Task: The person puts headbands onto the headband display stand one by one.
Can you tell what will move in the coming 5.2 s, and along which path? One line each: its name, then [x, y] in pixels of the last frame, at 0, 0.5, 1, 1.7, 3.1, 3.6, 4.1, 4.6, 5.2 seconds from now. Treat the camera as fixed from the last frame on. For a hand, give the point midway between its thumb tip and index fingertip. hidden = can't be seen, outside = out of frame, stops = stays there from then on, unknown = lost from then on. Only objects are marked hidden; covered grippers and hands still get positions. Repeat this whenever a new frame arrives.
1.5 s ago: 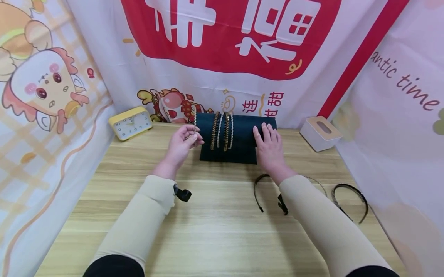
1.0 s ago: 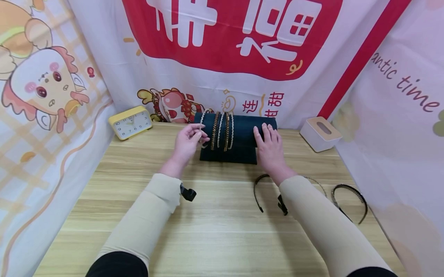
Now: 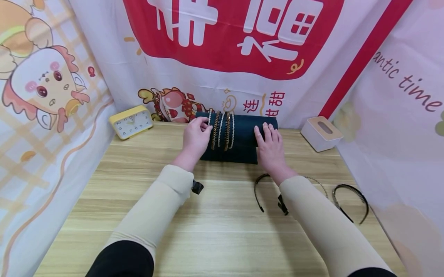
dark bronze braided headband: [266, 175] [266, 175] [266, 175] [266, 175] [270, 177] [245, 183] [193, 160] [168, 154] [171, 152]
left hand: [208, 123] [209, 125] [206, 132] [220, 147] [246, 186] [222, 187] [179, 162] [168, 157] [171, 149]

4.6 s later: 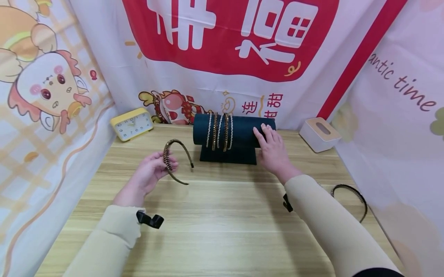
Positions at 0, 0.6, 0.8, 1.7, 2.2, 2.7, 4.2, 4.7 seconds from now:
dark bronze braided headband: [167, 154] [171, 152] [173, 147] [194, 127] [202, 126] [204, 126] [211, 129] [213, 130]
left hand: [168, 158] [170, 149] [172, 147] [193, 132] [198, 132] [201, 127] [204, 132] [206, 133]

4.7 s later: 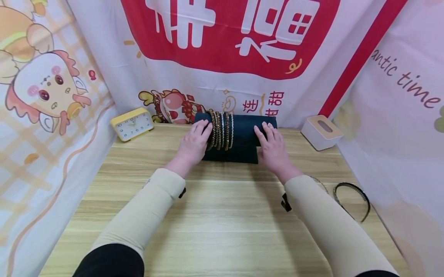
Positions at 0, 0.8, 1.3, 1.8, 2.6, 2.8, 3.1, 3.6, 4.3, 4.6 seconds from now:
thin gold twisted headband: [316, 179] [309, 177] [308, 181] [314, 173] [308, 154] [308, 149] [300, 143] [289, 129] [266, 128] [264, 129]
right hand: [254, 138] [310, 173] [310, 182] [317, 173] [301, 155] [299, 145] [291, 132] [283, 121] [259, 117] [258, 121]

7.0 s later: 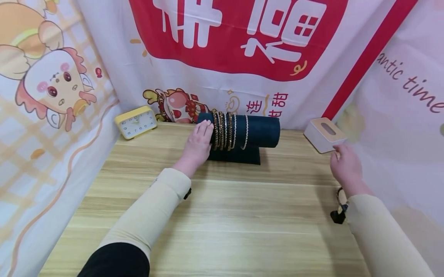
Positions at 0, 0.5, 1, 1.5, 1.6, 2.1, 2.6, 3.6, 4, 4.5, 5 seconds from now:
black rhinestone headband: [352, 190] [350, 190] [334, 181] [302, 164] [301, 163] [298, 144] [290, 139] [288, 133] [280, 130] [275, 129] [261, 131]
right hand: [329, 149] [340, 188] [330, 184] [295, 164] [294, 163] [294, 146] [288, 136] [283, 123] [276, 119] [271, 119] [267, 117]

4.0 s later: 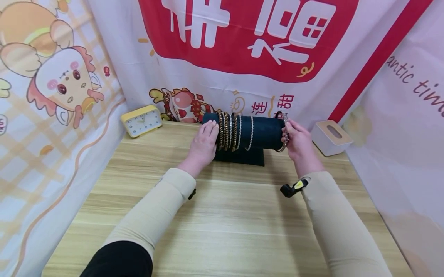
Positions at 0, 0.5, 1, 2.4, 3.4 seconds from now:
black rhinestone headband: [286, 132] [280, 131] [266, 132] [260, 132] [258, 133]
right hand: [282, 120] [276, 120] [273, 118] [253, 135] [261, 134]

